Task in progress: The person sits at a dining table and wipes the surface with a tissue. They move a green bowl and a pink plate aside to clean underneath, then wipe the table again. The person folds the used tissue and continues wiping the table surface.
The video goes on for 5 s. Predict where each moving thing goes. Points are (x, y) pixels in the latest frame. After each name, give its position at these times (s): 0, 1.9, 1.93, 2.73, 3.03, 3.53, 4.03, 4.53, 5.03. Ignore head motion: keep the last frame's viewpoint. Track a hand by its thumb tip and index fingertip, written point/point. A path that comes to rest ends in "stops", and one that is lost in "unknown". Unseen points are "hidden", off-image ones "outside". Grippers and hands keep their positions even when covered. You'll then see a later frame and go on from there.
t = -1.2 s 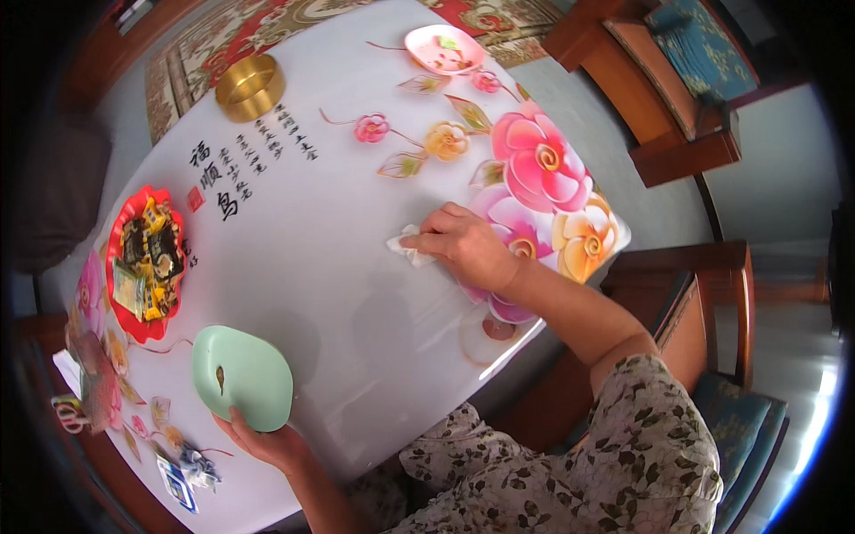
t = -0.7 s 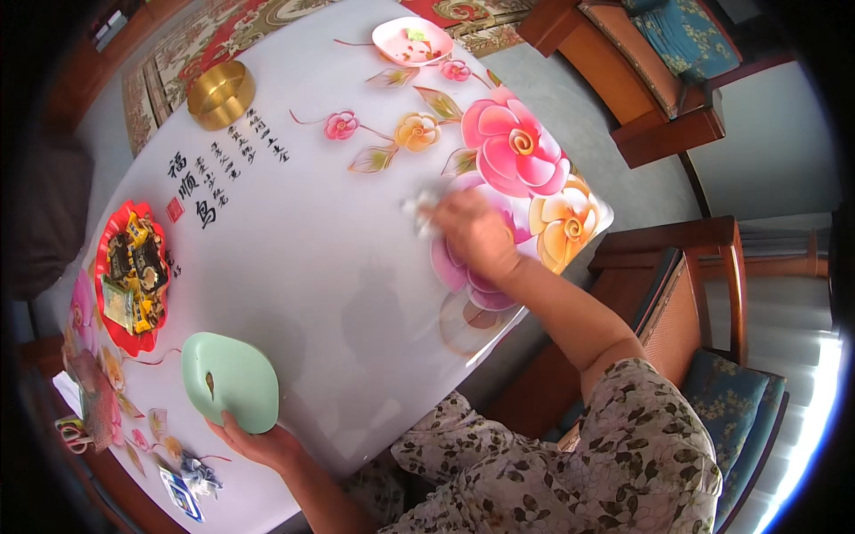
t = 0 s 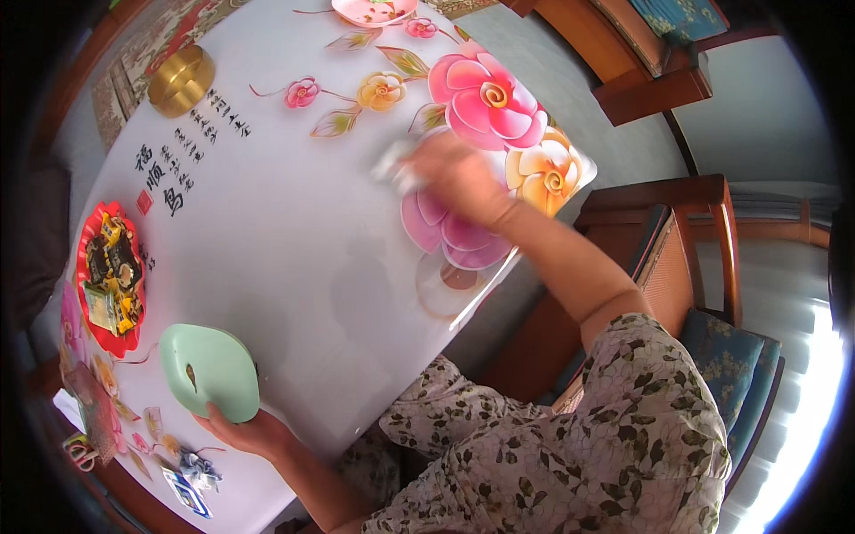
green plastic bowl: (210, 372) (269, 447) (266, 451) (188, 418) (184, 337) (245, 197) (249, 190) stops
pink plate with food scraps: (374, 8) (374, 8) (374, 8) (374, 8) (374, 8) (374, 8) (378, 8) (311, 373) (337, 506)
white tissue: (394, 167) (427, 245) (397, 254) (353, 183) (275, 294) (383, 45) (392, 48) (394, 374) (401, 484)
left hand: (205, 405)/(190, 385) (268, 471)/(248, 458) (267, 471)/(246, 458) (193, 442)/(178, 426) (181, 366)/(169, 350) (238, 221)/(217, 211) (238, 367)/(224, 345) (293, 412)/(290, 370) (299, 488)/(298, 455)
right hand: (453, 162)/(433, 152) (437, 238)/(436, 232) (413, 252)/(412, 247) (373, 183)/(371, 174) (297, 274)/(293, 274) (392, 44)/(393, 39) (396, 43)/(399, 38) (413, 361)/(402, 361) (408, 474)/(401, 474)

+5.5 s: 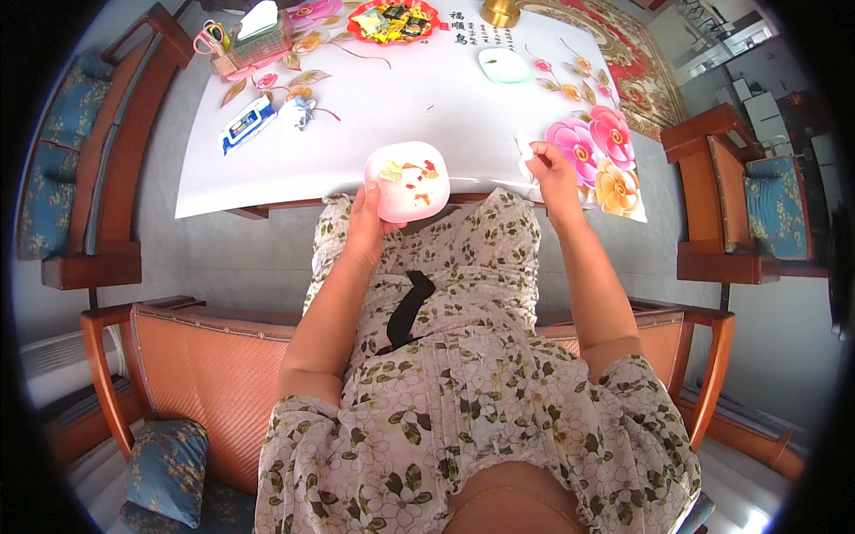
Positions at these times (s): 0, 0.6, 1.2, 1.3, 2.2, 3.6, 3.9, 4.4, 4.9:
pink plate with food scraps: (407, 182) (419, 229) (427, 226) (428, 226) (431, 228) (431, 221) (429, 226) stops
white tissue: (525, 158) (533, 150) (460, 124) (496, 107) (422, 150) (430, 170) (423, 187) (423, 183) (436, 168)
left hand: (373, 181)/(386, 180) (397, 225)/(403, 226) (403, 220)/(404, 224) (406, 220)/(406, 224) (407, 218)/(408, 222) (410, 204)/(414, 205) (408, 209)/(413, 208) stops
right hand: (526, 157)/(524, 149) (538, 147)/(540, 146) (470, 126)/(469, 122) (504, 108)/(501, 105) (434, 143)/(426, 143) (444, 165)/(438, 162) (436, 181)/(428, 181) (435, 179)/(428, 179) (447, 173)/(443, 168)

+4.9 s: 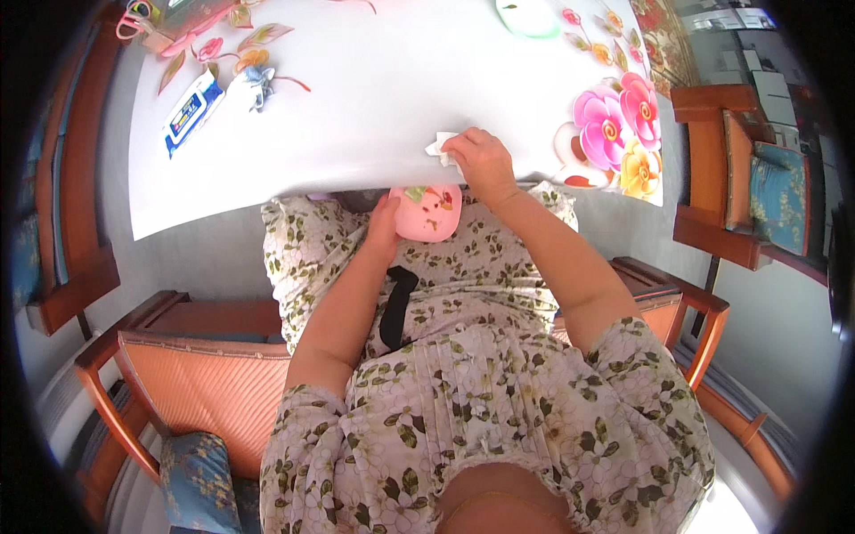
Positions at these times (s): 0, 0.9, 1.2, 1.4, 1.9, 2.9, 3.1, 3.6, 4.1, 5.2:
pink plate with food scraps: (426, 212) (422, 215) (411, 224) (414, 240) (443, 106) (466, 89) stops
white tissue: (442, 148) (438, 195) (490, 163) (537, 155) (570, 147) (563, 185) (564, 181) (574, 142) (565, 158) (522, 159)
left hand: (399, 198)/(402, 189) (398, 203)/(400, 192) (387, 217)/(397, 210) (387, 230)/(400, 221) (423, 105)/(415, 98) (546, 161)/(550, 156) (547, 159)/(545, 153) (488, 141)/(493, 138) (522, 166)/(534, 147) (499, 157)/(501, 115)
right hand: (456, 155)/(452, 149) (447, 197)/(446, 193) (495, 160)/(492, 155) (539, 152)/(536, 145) (578, 146)/(571, 134) (604, 180)/(581, 158) (605, 176)/(583, 166) (639, 161)/(628, 162) (610, 141)/(599, 140) (562, 159)/(538, 142)

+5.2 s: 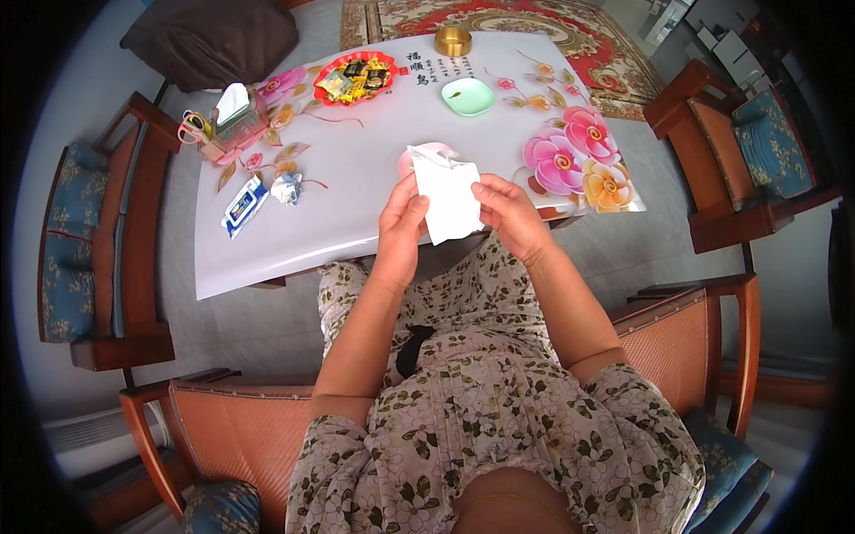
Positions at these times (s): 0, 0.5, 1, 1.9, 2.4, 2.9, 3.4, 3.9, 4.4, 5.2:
pink plate with food scraps: (412, 160) (412, 160) (412, 160) (412, 160) (412, 160) (434, 167) (351, 161) (270, 180) (281, 178) (381, 166)
white tissue: (448, 195) (445, 219) (447, 205) (522, 162) (521, 161) (516, 163) (495, 157) (378, 122) (408, 158) (473, 167)
left hand: (425, 196)/(427, 172) (413, 202)/(421, 193) (440, 212)/(428, 191) (394, 200)/(381, 188) (405, 191)/(398, 186) (409, 187)/(398, 176) (333, 194)/(325, 184) (256, 211)/(251, 211) (265, 204)/(262, 202) (358, 176)/(353, 171)
right hand: (475, 186)/(463, 182) (475, 193)/(467, 192) (461, 191)/(449, 184) (523, 180)/(529, 160) (528, 171)/(531, 161) (516, 179)/(515, 162) (500, 164)/(499, 158) (386, 122)/(382, 122) (417, 160)/(411, 162) (478, 179)/(473, 175)

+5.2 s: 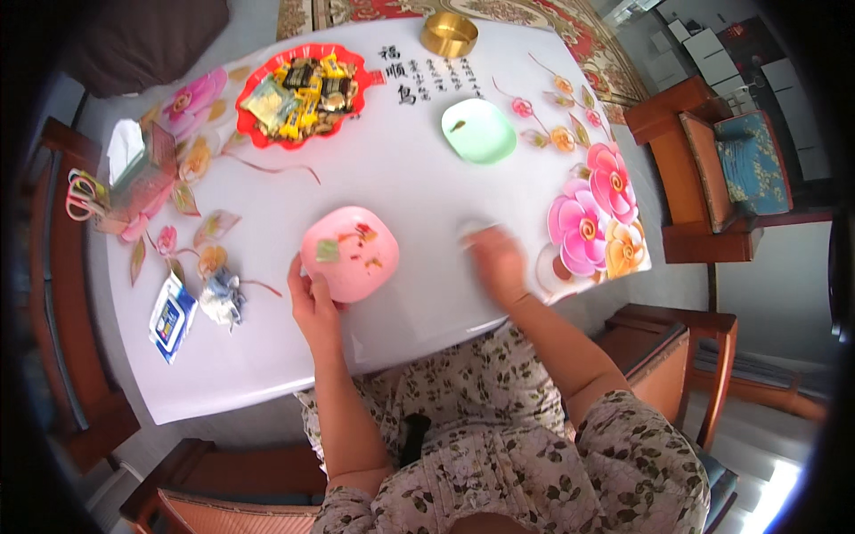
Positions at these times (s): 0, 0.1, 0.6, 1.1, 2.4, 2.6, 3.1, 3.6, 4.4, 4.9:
green plastic bowl: (480, 131) (480, 131) (472, 130) (384, 98) (420, 111) stops
white tissue: (473, 231) (447, 232) (548, 186) hidden (501, 141) (557, 118) (577, 134) (595, 207) (603, 165) (630, 226)
left hand: (318, 273)/(306, 256) (323, 278)/(311, 261) (434, 134)/(423, 112) (321, 130)/(316, 102) (378, 135)/(370, 111) (388, 125)/(375, 107) (296, 255)/(287, 237) (325, 293)/(305, 276) (335, 295)/(310, 270) (336, 296)/(310, 271)
right hand: (481, 249)/(473, 243) (469, 242)/(461, 239) (551, 195)/(550, 190) (378, 144)/(369, 140) (514, 152)/(509, 145) (555, 137)/(552, 129) (579, 147)/(577, 144) (599, 221)/(597, 215) (607, 174)/(606, 174) (629, 231)/(630, 229)

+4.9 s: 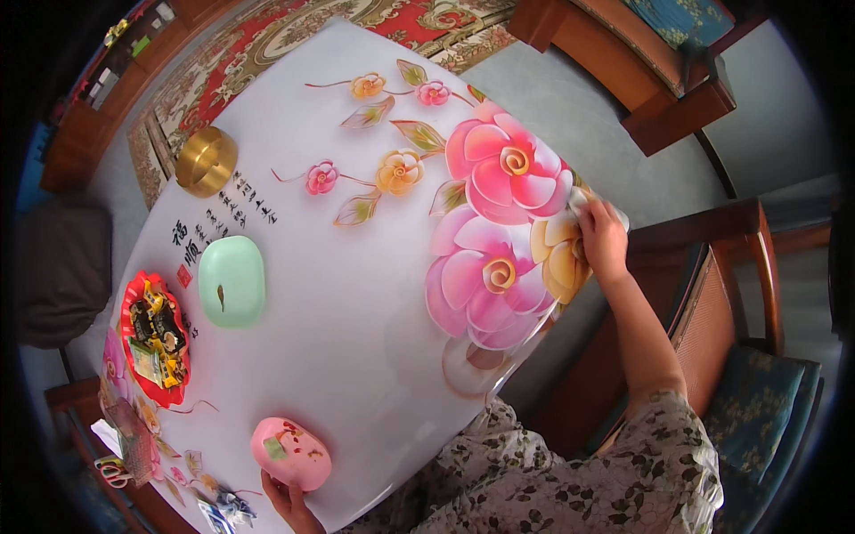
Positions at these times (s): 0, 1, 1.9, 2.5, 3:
pink plate with food scraps: (291, 454) (291, 454) (291, 454) (296, 439) (367, 230)
white tissue: (578, 202) (460, 113) (452, 146) (483, 259) (478, 263)
left hand: (293, 478)/(269, 460) (303, 480)/(268, 461) (305, 476)/(275, 462) (303, 449)/(277, 433) (370, 258)/(344, 237)
right hand: (581, 210)/(581, 206) (471, 123)/(470, 118) (461, 148)/(459, 141) (496, 270)/(491, 265) (491, 268)/(487, 261)

